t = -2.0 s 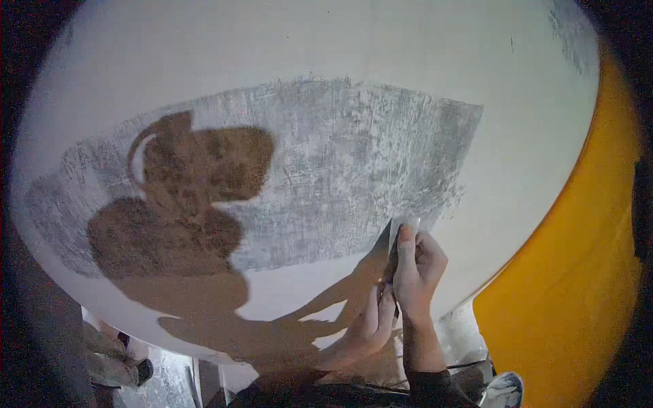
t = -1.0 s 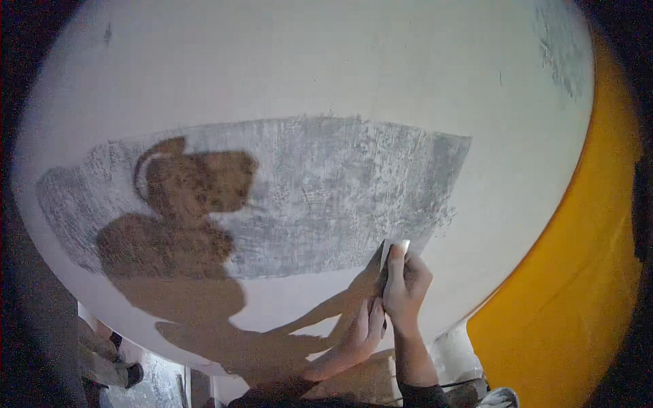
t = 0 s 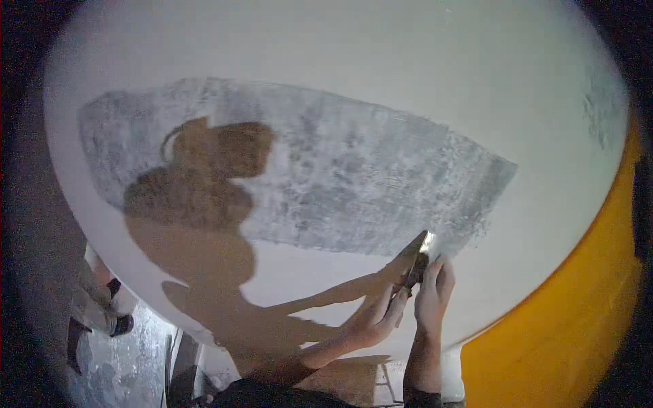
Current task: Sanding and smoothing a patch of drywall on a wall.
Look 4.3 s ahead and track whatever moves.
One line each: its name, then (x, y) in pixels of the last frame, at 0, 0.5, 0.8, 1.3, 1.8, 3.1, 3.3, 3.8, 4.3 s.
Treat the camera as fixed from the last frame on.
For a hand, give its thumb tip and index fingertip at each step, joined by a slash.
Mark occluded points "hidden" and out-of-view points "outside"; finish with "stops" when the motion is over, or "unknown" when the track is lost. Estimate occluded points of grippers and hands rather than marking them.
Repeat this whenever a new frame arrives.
metal putty knife: (419, 265) (308, 308) (290, 325) (306, 327) (349, 350) (418, 397) (419, 402) hidden hidden
left hand: (402, 310)/(404, 295) (298, 333)/(292, 312) (282, 337)/(278, 325) (303, 331)/(305, 324) (349, 350)/(351, 340) outside/(369, 397) outside/(369, 398) outside/(365, 395) (366, 390)/(361, 375)
right hand: (434, 257)/(422, 261) (287, 344)/(290, 316) (272, 345)/(279, 320) (304, 345)/(315, 337) (352, 362)/(363, 352) outside/(413, 407) outside outside outside

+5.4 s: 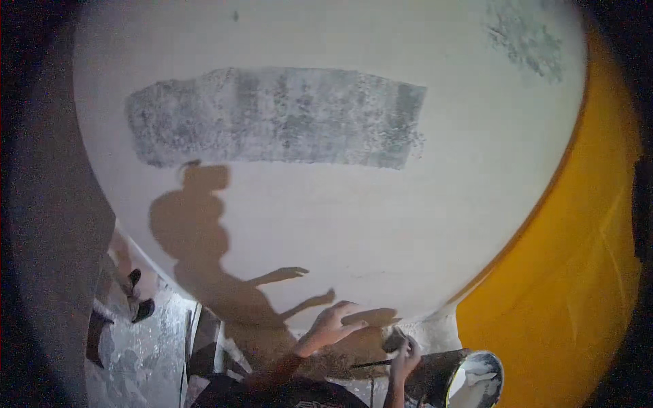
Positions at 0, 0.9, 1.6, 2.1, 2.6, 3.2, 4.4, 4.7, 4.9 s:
folded sandpaper sheet: (395, 341) (312, 340) (321, 281) (260, 261) (255, 231) (273, 103) (280, 90) (185, 93) (185, 89)
left hand: (363, 322)/(358, 310) (305, 346)/(303, 335) (308, 291)/(312, 286) (244, 267)/(252, 255) (233, 251)/(227, 230) (209, 156)/(200, 135) (199, 125)/(175, 98) (197, 134)/(167, 107) (198, 132)/(165, 107)
right hand: (406, 342)/(407, 338) (324, 336)/(323, 333) (326, 286)/(322, 279) (275, 264)/(271, 260) (260, 238)/(255, 228) (289, 112)/(279, 96) (289, 98)/(283, 82) (195, 101)/(191, 90) (194, 95)/(190, 86)

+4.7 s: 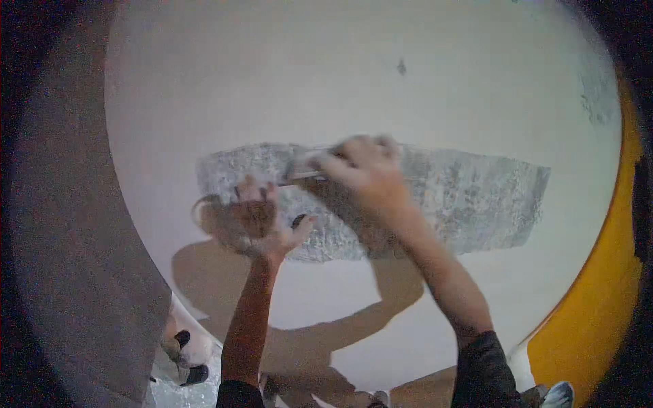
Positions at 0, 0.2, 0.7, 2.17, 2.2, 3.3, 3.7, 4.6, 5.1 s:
folded sandpaper sheet: (316, 167) (322, 163) (294, 152) (402, 236) (393, 247) (349, 346) (368, 333) (377, 341) (395, 343)
left hand: (311, 217)/(270, 181) (310, 214)/(269, 181) (316, 213)/(266, 181) (303, 215)/(265, 184) (305, 219)/(269, 187) (350, 366)/(338, 351) (336, 345)/(345, 346) (381, 362)/(369, 343) (397, 362)/(390, 345)
right hand: (332, 182)/(326, 164) (337, 174)/(331, 161) (323, 156)/(310, 145) (440, 237)/(439, 225) (426, 251)/(421, 242) (359, 370)/(357, 357) (392, 343)/(387, 339) (384, 358)/(386, 341) (400, 366)/(404, 348)

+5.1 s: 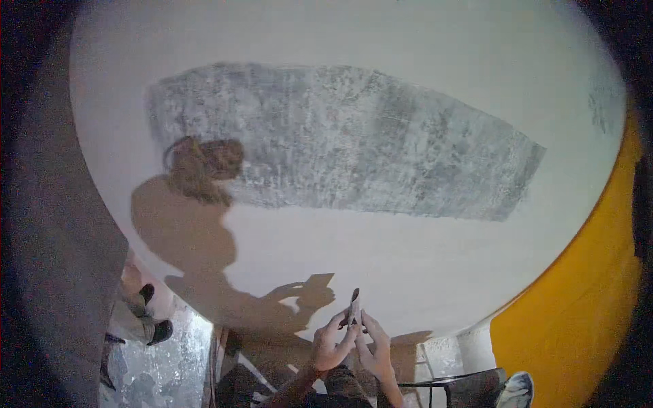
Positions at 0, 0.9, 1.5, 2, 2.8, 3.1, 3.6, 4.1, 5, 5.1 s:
folded sandpaper sheet: (354, 308) (436, 289) (454, 272) (487, 234) (402, 215) (370, 206) (324, 213) (208, 212) (211, 203) (230, 208)
left hand: (355, 329)/(348, 309) (435, 304)/(440, 276) (446, 287)/(453, 269) (480, 250)/(485, 227) (392, 238)/(395, 211) (360, 228)/(361, 203) (317, 234)/(320, 218) (209, 227)/(204, 208) (199, 209)/(204, 199) (224, 216)/(230, 207)
right hand: (358, 333)/(363, 314) (442, 300)/(446, 288) (457, 279)/(457, 272) (484, 237)/(491, 231) (421, 242)/(429, 223) (414, 235)/(422, 208) (416, 236)/(423, 210) (395, 234)/(407, 209) (408, 258)/(437, 248) (411, 254)/(440, 244)

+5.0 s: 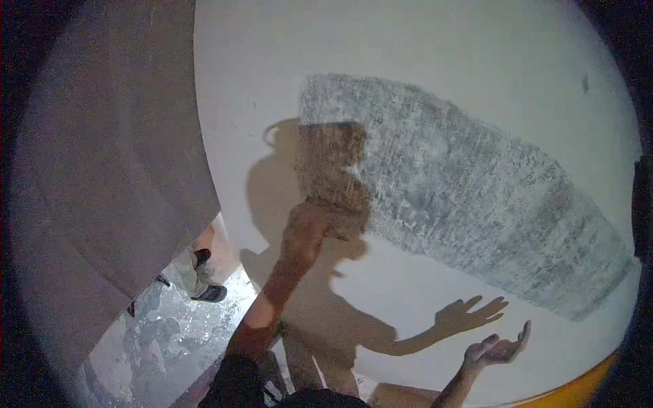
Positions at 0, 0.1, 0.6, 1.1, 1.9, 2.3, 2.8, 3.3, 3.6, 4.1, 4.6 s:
folded sandpaper sheet: (339, 221) (357, 232) (376, 248) (391, 256) (435, 267) (375, 238) (394, 252) (349, 235) (354, 238) (382, 248) (446, 288)
left hand: (322, 222)/(332, 215) (347, 238)/(358, 233) (364, 258)/(376, 250) (375, 256)/(380, 241) (421, 278)/(431, 265) (364, 249)/(368, 232) (380, 263)/(389, 247) (329, 233)/(337, 216) (334, 229)/(340, 218) (360, 237)/(366, 227) (424, 278)/(434, 267)
right hand: (499, 336)/(526, 336) (503, 333)/(529, 332) (495, 341)/(518, 337) (486, 340)/(509, 334) (460, 327)/(487, 319) (444, 330)/(468, 321) (402, 292)/(424, 285) (367, 254)/(366, 238) (379, 251)/(374, 239) (411, 256)/(404, 248) (466, 291)/(468, 287)

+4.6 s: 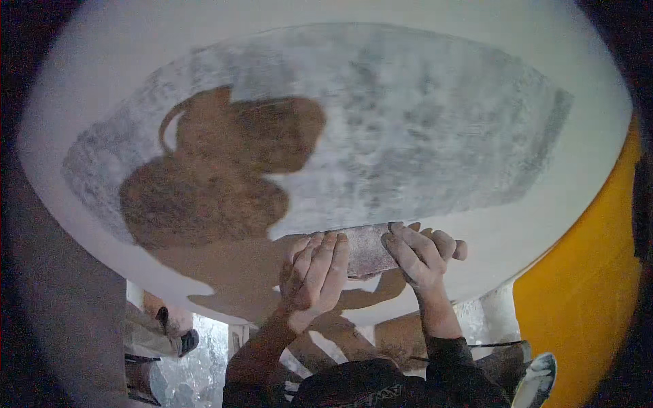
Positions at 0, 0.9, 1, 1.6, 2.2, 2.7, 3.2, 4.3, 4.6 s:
folded sandpaper sheet: (365, 250) (479, 215) (479, 216) (328, 238) (192, 252) (279, 244) (457, 224) (421, 235) (419, 228)
left hand: (339, 253)/(341, 241) (459, 220)/(463, 204) (459, 219)/(465, 205) (292, 246)/(294, 228) (180, 253)/(175, 241) (251, 248)/(251, 229) (428, 227)/(436, 211) (383, 247)/(395, 223) (385, 246)/(395, 223)
right hand: (390, 239)/(386, 239) (490, 205)/(489, 207) (490, 205)/(491, 205) (363, 226)/(352, 227) (221, 245)/(202, 240) (314, 231)/(300, 231) (474, 212)/(472, 211) (444, 224)/(445, 222) (447, 223)/(446, 212)

